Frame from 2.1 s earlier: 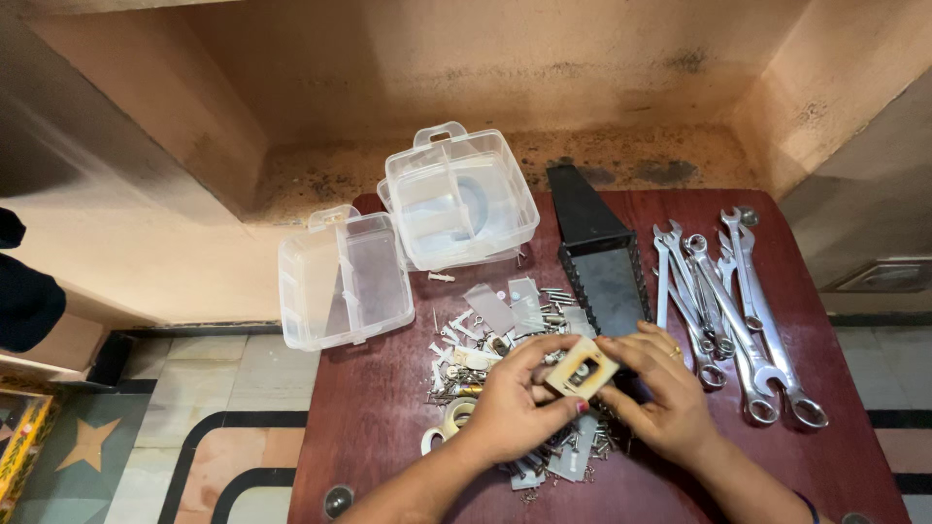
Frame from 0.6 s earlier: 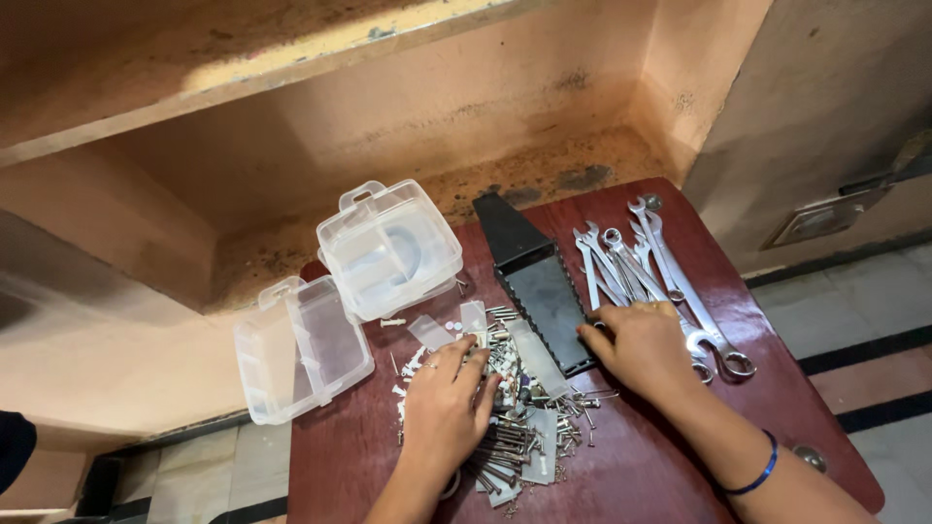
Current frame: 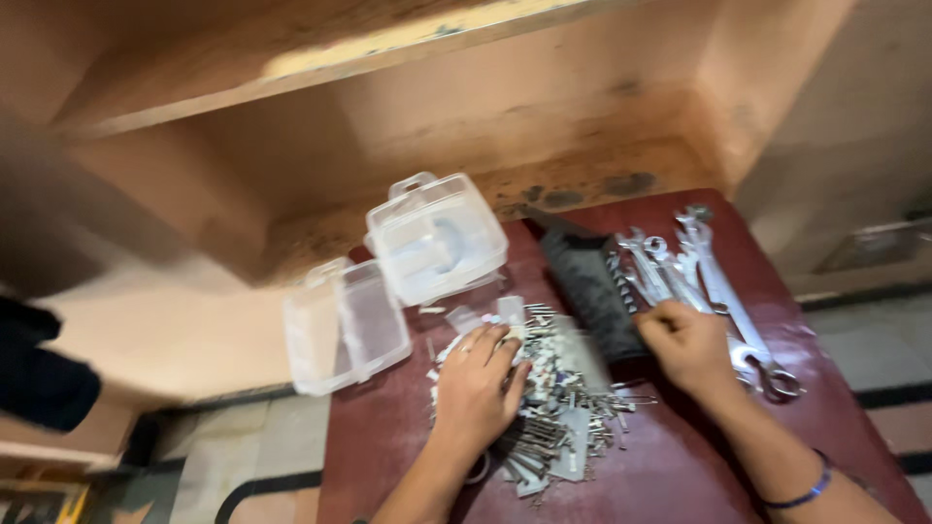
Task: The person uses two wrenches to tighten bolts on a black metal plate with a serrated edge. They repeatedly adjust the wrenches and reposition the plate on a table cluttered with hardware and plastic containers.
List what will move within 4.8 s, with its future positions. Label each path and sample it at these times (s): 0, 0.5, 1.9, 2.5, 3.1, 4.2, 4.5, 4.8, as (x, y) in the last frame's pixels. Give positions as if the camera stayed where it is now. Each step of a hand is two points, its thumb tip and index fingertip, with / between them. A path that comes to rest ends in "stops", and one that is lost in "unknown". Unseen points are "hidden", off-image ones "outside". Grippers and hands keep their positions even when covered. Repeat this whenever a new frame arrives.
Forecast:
black serrated wrench holder: (585, 284) (595, 288) (490, 353) (536, 386) (553, 384) stops
large steel wrench: (732, 303) (732, 303) (732, 303) (711, 296) (716, 296) (732, 294) (747, 297) (739, 299)
left hand: (527, 364)/(518, 340) (439, 325)/(400, 284) (438, 355)/(451, 314) (492, 366)/(511, 354) (510, 366)/(523, 348) stops
right hand: (642, 319)/(639, 320) (651, 314)/(656, 321) (587, 440)/(602, 414) (717, 302)/(737, 302) (720, 303)/(734, 306) (729, 304)/(754, 280) (738, 302)/(756, 291) (725, 306)/(750, 302)

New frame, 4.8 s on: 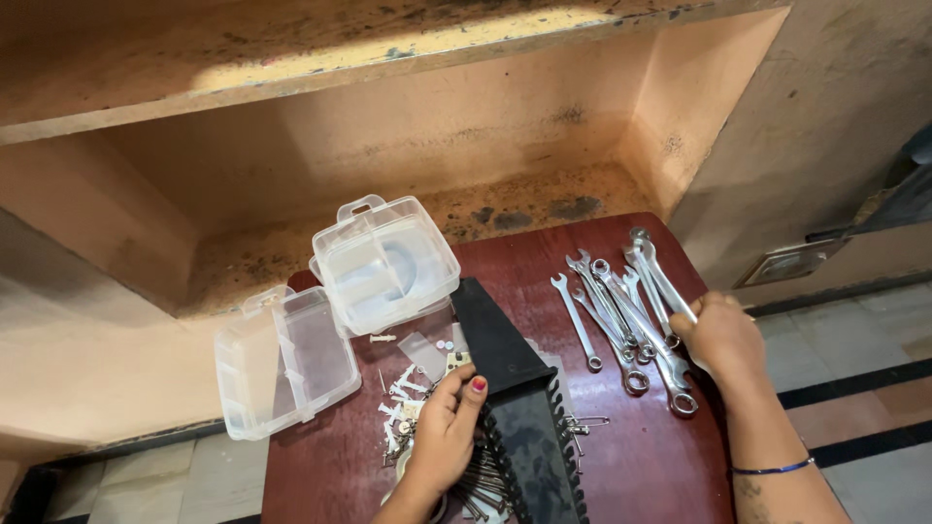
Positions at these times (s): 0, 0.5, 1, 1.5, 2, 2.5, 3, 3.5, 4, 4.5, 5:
black serrated wrench holder: (520, 400) (525, 413) (526, 429) (533, 421) (534, 420) (528, 413) (518, 411) (509, 413) (498, 413) (504, 412) (508, 410)
large steel wrench: (684, 310) (714, 264) (546, 392) (547, 369) (546, 373) (526, 384) (514, 391) (508, 397) (521, 388) (504, 395) (511, 399)
left hand: (478, 381)/(482, 370) (472, 375)/(492, 370) (464, 370)/(490, 384) (496, 422)/(504, 378) (488, 403)/(496, 382) (495, 417)/(491, 369) (455, 389)/(497, 374) (460, 389)/(484, 373) (428, 383)/(479, 368) (434, 400)/(486, 360) (440, 384)/(493, 361)
right hand: (673, 317)/(694, 312) (715, 268)/(726, 257) (574, 388)/(571, 375) (581, 373)/(572, 351) (580, 371)/(574, 360) (571, 387)/(552, 371) (570, 396)/(543, 380) (562, 398)/(540, 387) (572, 400)/(590, 382) (564, 407)/(570, 383) (567, 405)/(574, 379)

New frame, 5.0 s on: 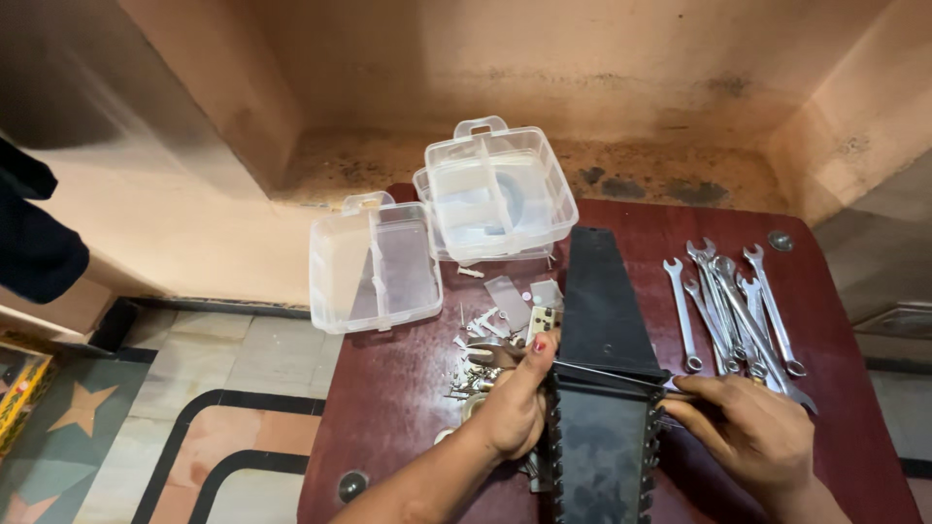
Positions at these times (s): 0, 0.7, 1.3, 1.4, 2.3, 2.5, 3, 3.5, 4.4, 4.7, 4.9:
black serrated wrench holder: (603, 386) (609, 385) (608, 369) (608, 373) (616, 388) (598, 385) (596, 389) (598, 388) (596, 402) (635, 402) (767, 358)
large steel wrench: (619, 377) (617, 371) (617, 372) (617, 373) (615, 374) (600, 376) (599, 386) (589, 383) (592, 397) (631, 405) (775, 326)
left hand: (538, 338)/(594, 330) (521, 335)/(591, 335) (541, 338)/(579, 333) (553, 348)/(576, 334) (574, 427)/(599, 343) (578, 445)/(627, 411) (584, 449)/(624, 418) (573, 447)/(630, 421) (577, 453)/(604, 427) (596, 496)/(635, 391) (622, 490)/(634, 367)
right hand: (667, 401)/(686, 377) (699, 396)/(730, 344) (699, 398)/(706, 376) (699, 399)/(705, 377) (713, 394)/(718, 378) (693, 398)/(699, 383) (693, 408)/(700, 390) (681, 406)/(688, 389) (671, 489)/(610, 449) (670, 436)/(650, 405) (816, 380)/(778, 345)

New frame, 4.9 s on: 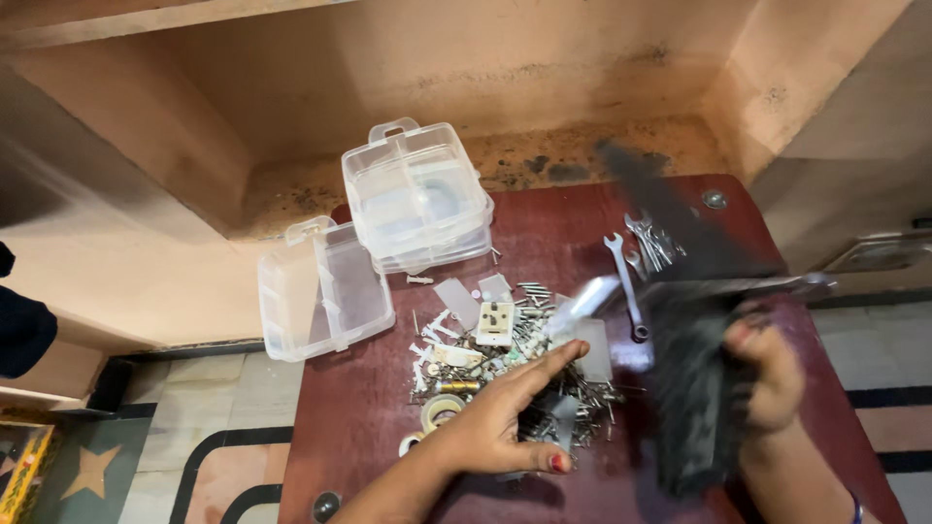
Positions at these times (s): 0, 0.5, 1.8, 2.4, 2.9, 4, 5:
black serrated wrench holder: (696, 320) (820, 264) (765, 265) (756, 264) (755, 266) (738, 269) (737, 271)
large steel wrench: (699, 288) (902, 251) (841, 256) (825, 258) (824, 256) (798, 252) (799, 258)
stack of translucent plastic dividers: (590, 342) (590, 342) (579, 333) (578, 324) (574, 324) (580, 331) (580, 331)
left hand: (561, 470)/(569, 349) outside/(656, 439) (643, 511)/(639, 388) (619, 502)/(625, 384) (612, 502)/(619, 383) outside/(585, 495) outside/(550, 431)
right hand: (741, 334)/(705, 306) (855, 276)/(830, 251) (803, 273)/(786, 255) (793, 275)/(785, 264) (791, 274)/(777, 263) (775, 274)/(762, 258) (773, 275)/(761, 255)

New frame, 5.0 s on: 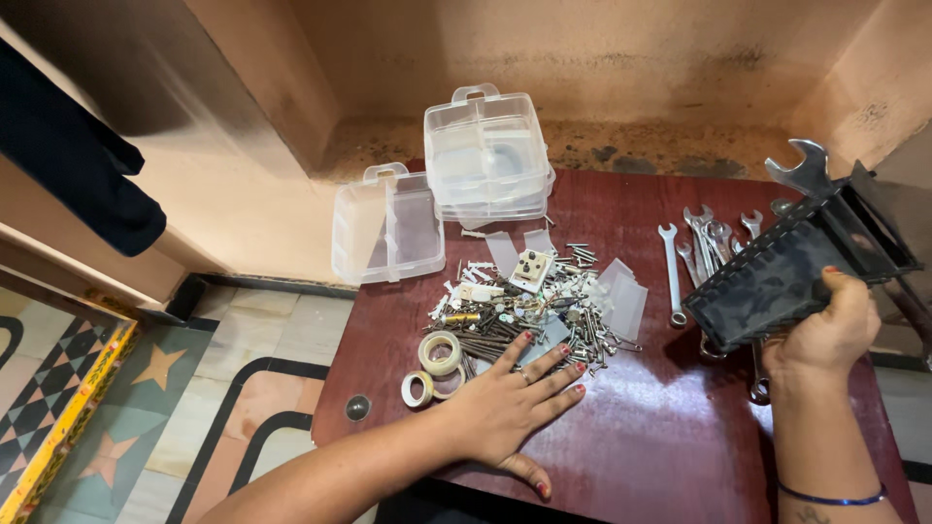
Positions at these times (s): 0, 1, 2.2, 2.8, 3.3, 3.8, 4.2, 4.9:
stack of translucent plastic dividers: (620, 301) (624, 291) (579, 263) (561, 262) (605, 279) (605, 279) (605, 279) (617, 277)
small steel wrench: (673, 274) (670, 263) (666, 254) stops
left hand: (547, 497)/(576, 383) (668, 446)/(672, 335) (623, 340)/(605, 283) (619, 336)/(596, 275) (647, 385)/(624, 299) (683, 472)/(674, 365) (677, 426)/(640, 323) (683, 429)/(639, 326)

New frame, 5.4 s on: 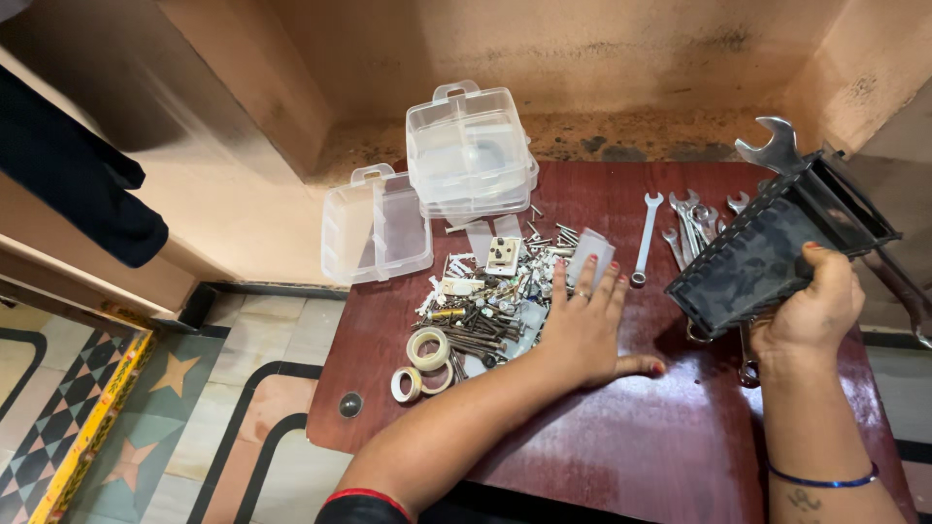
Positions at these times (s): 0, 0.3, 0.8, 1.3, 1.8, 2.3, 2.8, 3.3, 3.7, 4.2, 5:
large steel wrench: (848, 233) (846, 232) (849, 230) (847, 230) (832, 238) stops
stack of translucent plastic dividers: (590, 258) (569, 242) (562, 241) stops
yellowish tape roll: (427, 348) (427, 348) (427, 348) (427, 348) (427, 348) (425, 329) (416, 328) stops
small white tape roll: (405, 384) (405, 384) (405, 384) (405, 384) (405, 384) (406, 362) (394, 362) stops
thin beige tape roll: (435, 377) (435, 377) (435, 377) (435, 377) (435, 377) (433, 352) (423, 349) stops
left hand: (660, 373)/(617, 274) (641, 344)/(592, 255) (636, 340)/(582, 252) (638, 358)/(597, 261) outside/(553, 443) (470, 494)/(527, 405) (493, 492)/(547, 406) (584, 510)/(638, 419) (614, 426)/(616, 314) (616, 407)/(605, 297) (617, 410)/(611, 300)
right hand: (819, 247)/(808, 230) (818, 248)/(807, 237) (818, 245)/(807, 229) (819, 245)/(806, 231) (805, 251)/(794, 234) (800, 256)/(792, 223) (803, 255)/(789, 229) (809, 253)/(797, 236) (809, 254)/(798, 238) (807, 256)/(798, 224) (807, 252)/(797, 230)

